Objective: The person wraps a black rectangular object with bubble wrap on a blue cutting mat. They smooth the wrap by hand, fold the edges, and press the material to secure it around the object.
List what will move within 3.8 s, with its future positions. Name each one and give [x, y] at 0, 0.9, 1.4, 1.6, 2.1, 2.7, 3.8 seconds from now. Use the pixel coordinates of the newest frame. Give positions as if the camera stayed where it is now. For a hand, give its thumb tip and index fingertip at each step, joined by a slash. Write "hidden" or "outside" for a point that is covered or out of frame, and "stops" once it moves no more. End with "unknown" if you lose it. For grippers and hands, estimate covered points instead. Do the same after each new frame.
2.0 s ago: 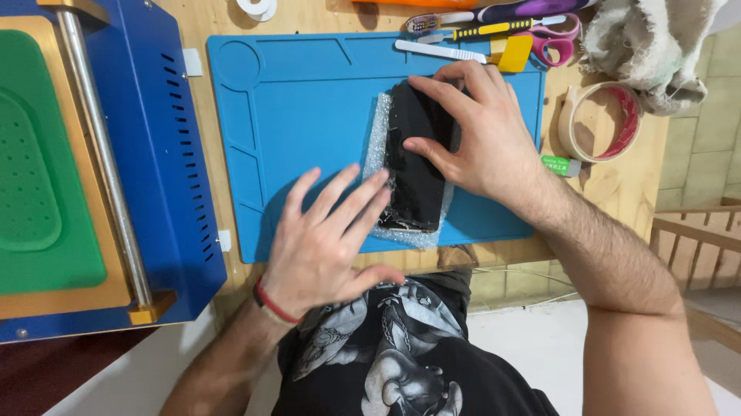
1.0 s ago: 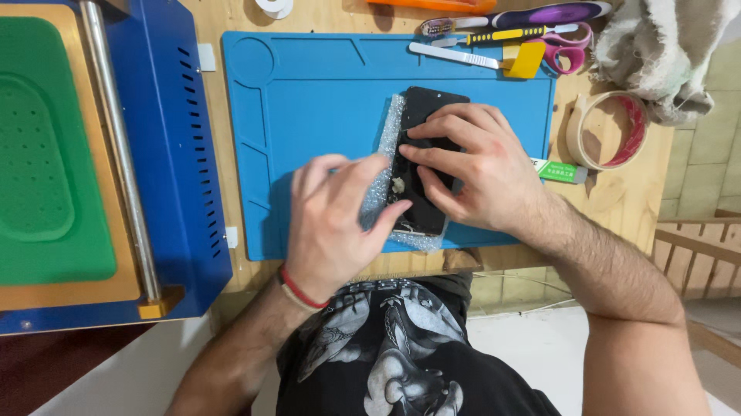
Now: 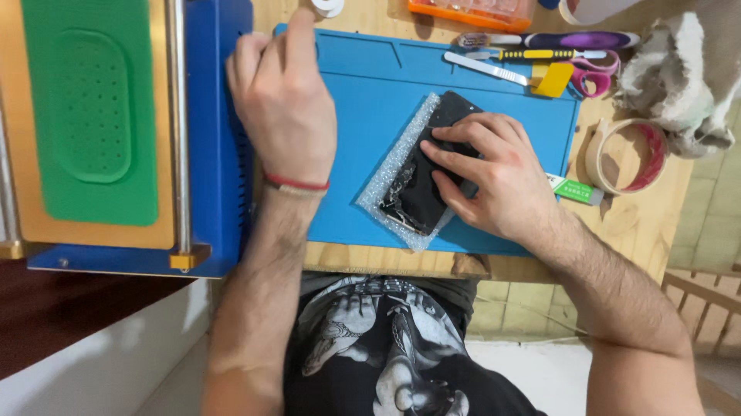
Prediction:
small grey lump of adhesive: hidden [353, 95] [381, 77] [369, 69] [340, 50] [348, 67] [354, 75]
left hand: [290, 38]/[311, 10] [354, 152]/[349, 104] [374, 145]/[369, 87] [372, 146]/[359, 93] [374, 147]/[362, 105] [385, 143]/[354, 119] [400, 162]/[365, 151]
right hand: [435, 169]/[423, 147] [439, 156]/[461, 162] [371, 43]/[366, 64] [366, 54]/[364, 42] [360, 38]/[346, 47] [414, 58]/[380, 69] [378, 45]/[373, 51]

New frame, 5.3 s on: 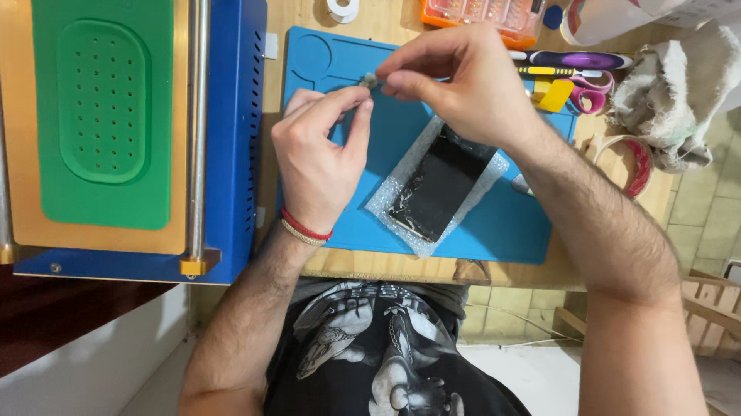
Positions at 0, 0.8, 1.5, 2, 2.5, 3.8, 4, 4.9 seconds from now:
black cracked phone screen: [443, 180] [443, 180] [443, 180] [443, 180] [443, 180] [456, 173] [451, 175] [470, 188]
bubble wrap sheet: [408, 173] [408, 173] [408, 173] [408, 173] [408, 173] [408, 173] [408, 173] [421, 198]
left hand: [365, 100]/[369, 95] [409, 131]/[384, 140] [386, 137]/[413, 104] [448, 161]/[452, 118] [416, 179]/[440, 149] [463, 205]/[427, 183] [469, 225]/[412, 166] [448, 207]/[389, 119]
right hand: [385, 81]/[381, 75] [418, 117]/[443, 110] [471, 140]/[412, 101] [458, 109]/[453, 54] [461, 124]/[420, 125] [460, 99]/[440, 101] [454, 140]/[439, 101] [466, 187]/[471, 181]

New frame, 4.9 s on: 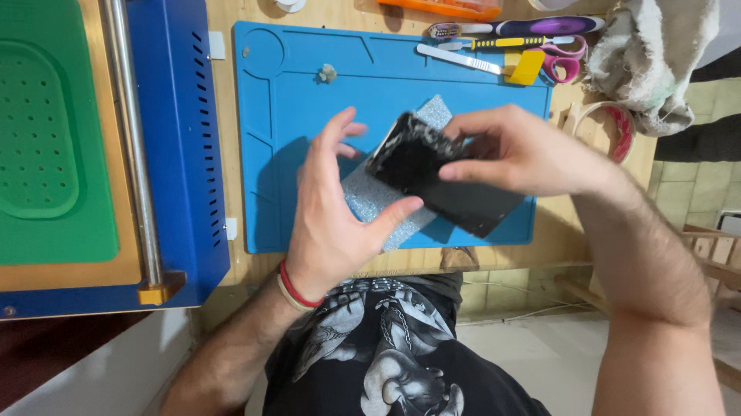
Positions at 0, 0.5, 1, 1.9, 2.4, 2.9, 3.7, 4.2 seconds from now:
black cracked phone screen: [446, 176] [433, 193] [407, 203] [384, 176] [383, 178] [390, 171] [381, 175] [390, 170]
bubble wrap sheet: [391, 194] [403, 224] [386, 232] [395, 182] [375, 167] [391, 169] [379, 172] [387, 170]
left hand: [421, 201]/[348, 114] [352, 219]/[414, 121] [347, 208]/[429, 120] [420, 250]/[407, 132] [403, 212]/[369, 131] [393, 197]/[397, 116] [368, 222]/[401, 123] [399, 224]/[412, 123]
right hand: [440, 175]/[446, 169] [433, 189]/[433, 162] [409, 198]/[429, 162] [420, 246]/[419, 232] [425, 190]/[415, 119] [434, 192]/[444, 138] [411, 239]/[417, 185] [424, 204]/[428, 168]

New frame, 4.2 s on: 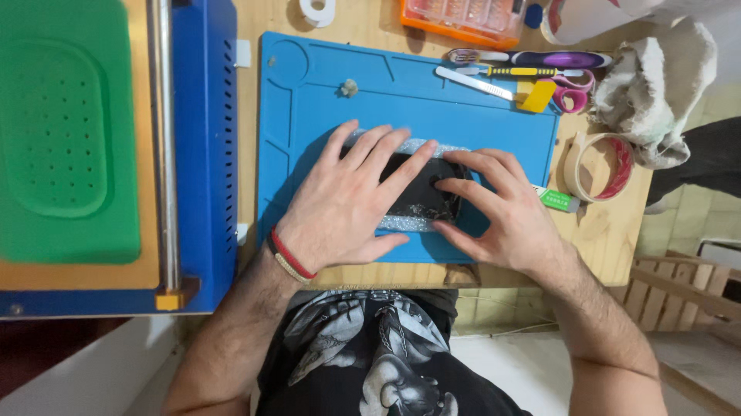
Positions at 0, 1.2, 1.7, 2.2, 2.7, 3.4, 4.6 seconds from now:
left hand: [409, 239]/[430, 143] [403, 213]/[416, 158] stops
right hand: [434, 221]/[441, 185] [439, 242]/[415, 210] [444, 258]/[428, 216] [452, 269]/[435, 214] [424, 277]/[402, 214] [440, 291]/[424, 218] [446, 290]/[421, 213]

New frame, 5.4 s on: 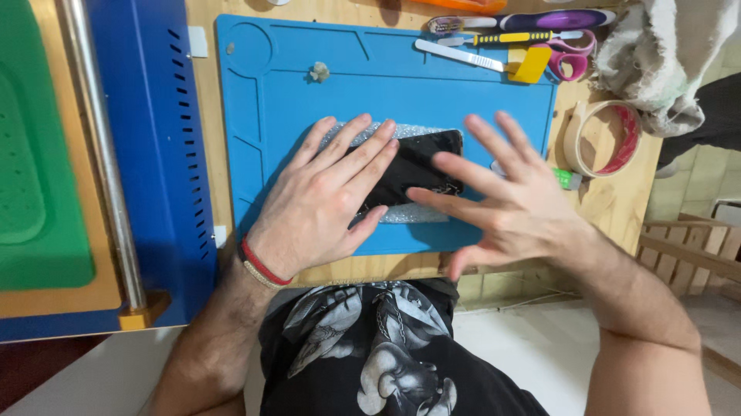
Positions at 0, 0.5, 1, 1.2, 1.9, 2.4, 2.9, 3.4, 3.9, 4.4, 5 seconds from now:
black cracked phone screen: [396, 169] [396, 174] [381, 171] [376, 170] [376, 168] stops
bubble wrap sheet: [396, 171] [393, 174] [381, 172] [376, 171] [375, 170] stops
left hand: [388, 206]/[396, 141] [380, 210]/[391, 153] [387, 213]/[397, 144] [375, 199]/[397, 145] [368, 201]/[397, 144] [375, 203]/[397, 145] [375, 203]/[394, 145] [376, 203]/[395, 144] [377, 204]/[393, 141] [372, 201]/[396, 143] [370, 196]/[397, 143]
right hand: [448, 285]/[411, 195] [423, 205]/[410, 174] [401, 261]/[385, 198] [401, 268]/[387, 200] [407, 225]/[398, 193] [394, 255]/[405, 183] [400, 288]/[375, 198] [438, 303]/[413, 208] [425, 293]/[387, 201] [411, 299]/[380, 205] [409, 299]/[377, 205]

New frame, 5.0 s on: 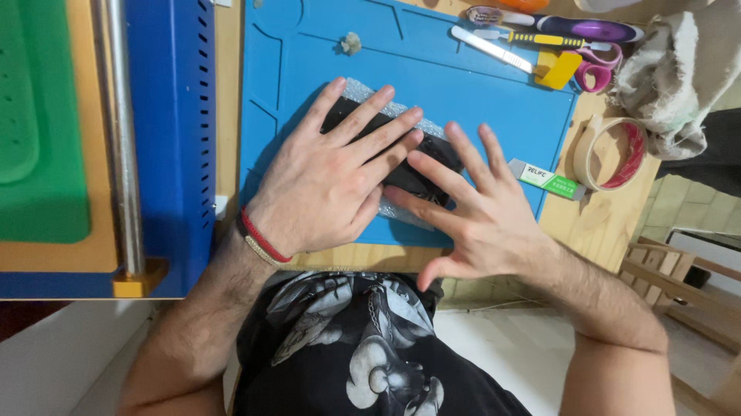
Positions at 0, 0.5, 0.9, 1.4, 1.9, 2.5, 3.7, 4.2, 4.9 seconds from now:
left hand: [387, 182]/[422, 131] [382, 182]/[422, 134] [386, 182]/[423, 131] [391, 197]/[418, 129] [390, 189]/[418, 126] [389, 192]/[417, 127] [391, 197]/[422, 129] [391, 216]/[425, 132] [381, 168]/[422, 134]
right hand: [415, 292]/[390, 193] [436, 298]/[408, 195] [428, 284]/[407, 195] [412, 258]/[403, 193] [412, 276]/[402, 195] [420, 291]/[392, 196] [431, 211]/[429, 175] [394, 217]/[414, 171] [420, 312]/[399, 204]

